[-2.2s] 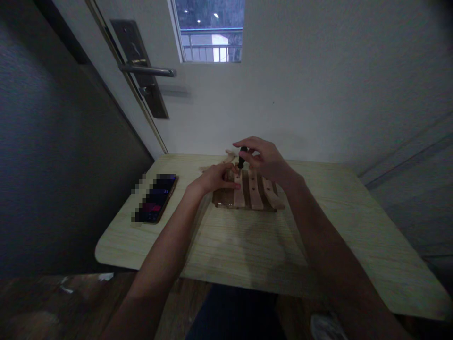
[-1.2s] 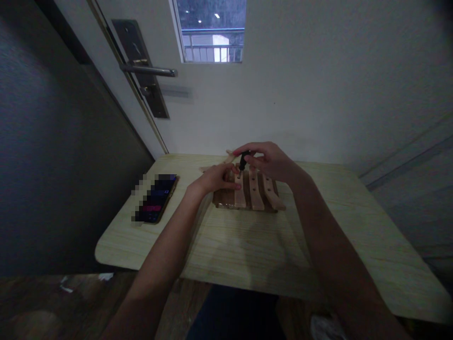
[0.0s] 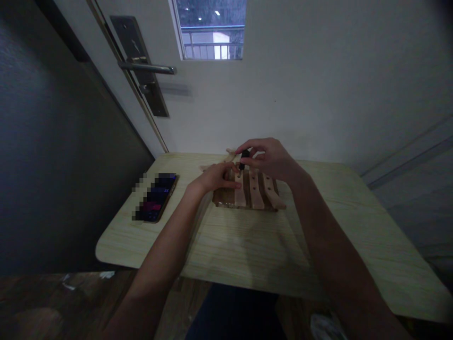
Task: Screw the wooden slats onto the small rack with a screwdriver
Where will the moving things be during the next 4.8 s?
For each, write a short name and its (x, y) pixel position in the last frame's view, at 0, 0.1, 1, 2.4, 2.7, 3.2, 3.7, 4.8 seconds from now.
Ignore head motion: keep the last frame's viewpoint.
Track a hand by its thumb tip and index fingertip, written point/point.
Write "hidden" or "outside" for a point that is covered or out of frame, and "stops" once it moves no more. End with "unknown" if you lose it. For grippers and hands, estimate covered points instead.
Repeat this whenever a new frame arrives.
black-handled screwdriver: (243, 160) (243, 160) (240, 159) (247, 154) (246, 155) (247, 154) (247, 153) (251, 147)
left hand: (240, 187)/(236, 175) (240, 187)/(237, 175) (240, 187)/(236, 174) (239, 185)/(238, 172) (236, 182)/(233, 169) (237, 184)/(235, 175) (228, 166)/(228, 167) (233, 155)/(233, 157)
right hand: (242, 160)/(237, 156) (243, 160)/(239, 157) (232, 164)/(237, 154) (244, 152)/(246, 149) (243, 156)/(245, 152) (244, 154)/(246, 152) (243, 154)/(245, 149) (247, 143)/(250, 141)

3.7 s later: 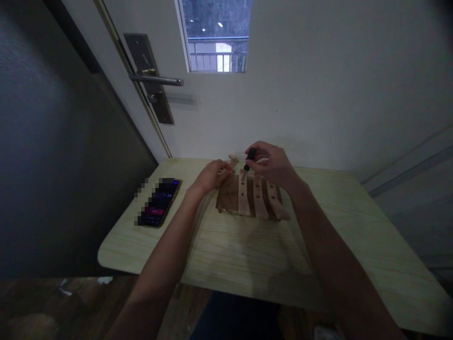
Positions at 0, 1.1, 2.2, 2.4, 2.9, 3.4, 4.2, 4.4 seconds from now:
black-handled screwdriver: (249, 161) (254, 156) (260, 181) (259, 180) (261, 180) (261, 180) (277, 170) (268, 175)
left hand: (230, 173)/(231, 174) (235, 162)/(235, 163) (241, 190)/(244, 191) (242, 191)/(244, 193) (243, 192)/(244, 194) (242, 193)/(241, 194) (241, 191)/(243, 189) (235, 193)/(239, 190)
right hand: (246, 162)/(247, 158) (250, 152)/(253, 150) (258, 177)/(257, 170) (257, 178)/(256, 170) (260, 176)/(258, 168) (259, 176)/(258, 168) (278, 166)/(276, 159) (267, 171)/(265, 164)

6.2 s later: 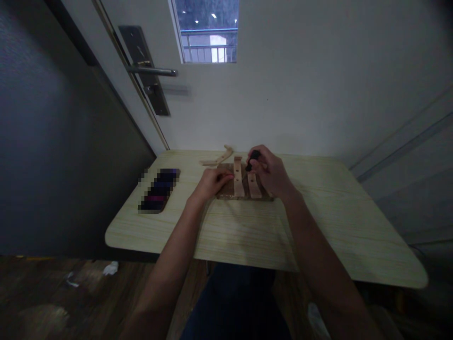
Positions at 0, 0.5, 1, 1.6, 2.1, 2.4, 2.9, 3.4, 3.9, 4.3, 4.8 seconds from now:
black-handled screwdriver: (251, 161) (254, 159) (254, 159) (255, 159) (255, 158) (252, 159) (249, 160) (246, 159) stops
left hand: (232, 177)/(234, 179) (233, 172)/(238, 166) (239, 175)/(240, 173) (237, 177)/(241, 177) (235, 178)/(236, 180) (238, 179)/(236, 177) (237, 179)/(234, 178) (237, 181)/(238, 172) stops
right hand: (249, 160)/(250, 159) (252, 155)/(254, 154) (253, 155)/(255, 154) (253, 155)/(254, 155) (254, 154)/(255, 153) (251, 156)/(251, 154) (248, 156)/(248, 155) (248, 155)/(243, 148) (245, 156)/(236, 149) (243, 155)/(236, 148) (236, 158)/(240, 146)

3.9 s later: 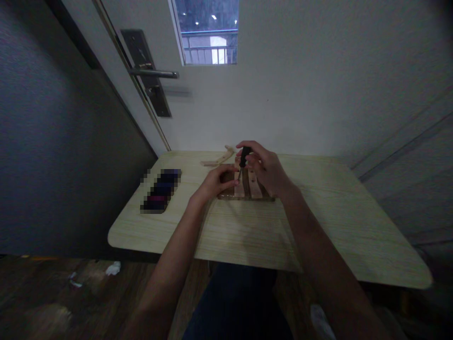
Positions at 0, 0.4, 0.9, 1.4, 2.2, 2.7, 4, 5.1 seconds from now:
right hand: (247, 156)/(238, 150) (244, 156)/(237, 149) (237, 158)/(241, 146) (246, 154)/(244, 145) (249, 153)/(241, 142) (243, 156)/(238, 145) (241, 157)/(237, 145) (243, 153)/(238, 148)

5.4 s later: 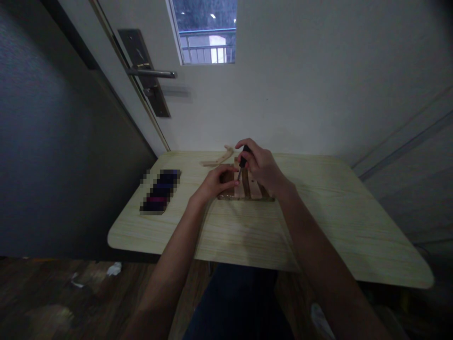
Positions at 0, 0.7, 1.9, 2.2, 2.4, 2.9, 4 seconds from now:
right hand: (243, 153)/(236, 151) (241, 155)/(239, 155) (233, 154)/(237, 154) (239, 152)/(231, 149) (239, 154)/(230, 149) (239, 151)/(239, 150) (238, 155)/(240, 147)

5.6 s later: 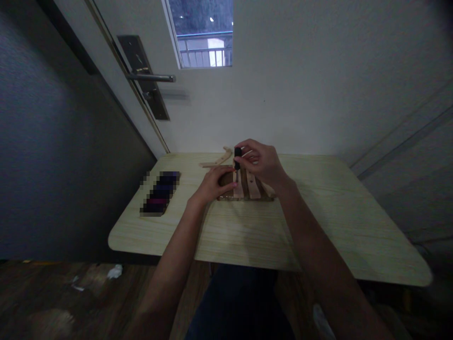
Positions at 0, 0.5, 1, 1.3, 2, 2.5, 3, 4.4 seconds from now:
right hand: (236, 160)/(233, 151) (233, 161)/(243, 152) (239, 154)/(227, 148) (233, 158)/(234, 152) (236, 157)/(225, 151) (233, 159)/(230, 156) (236, 159)/(224, 149) (231, 160)/(234, 157)

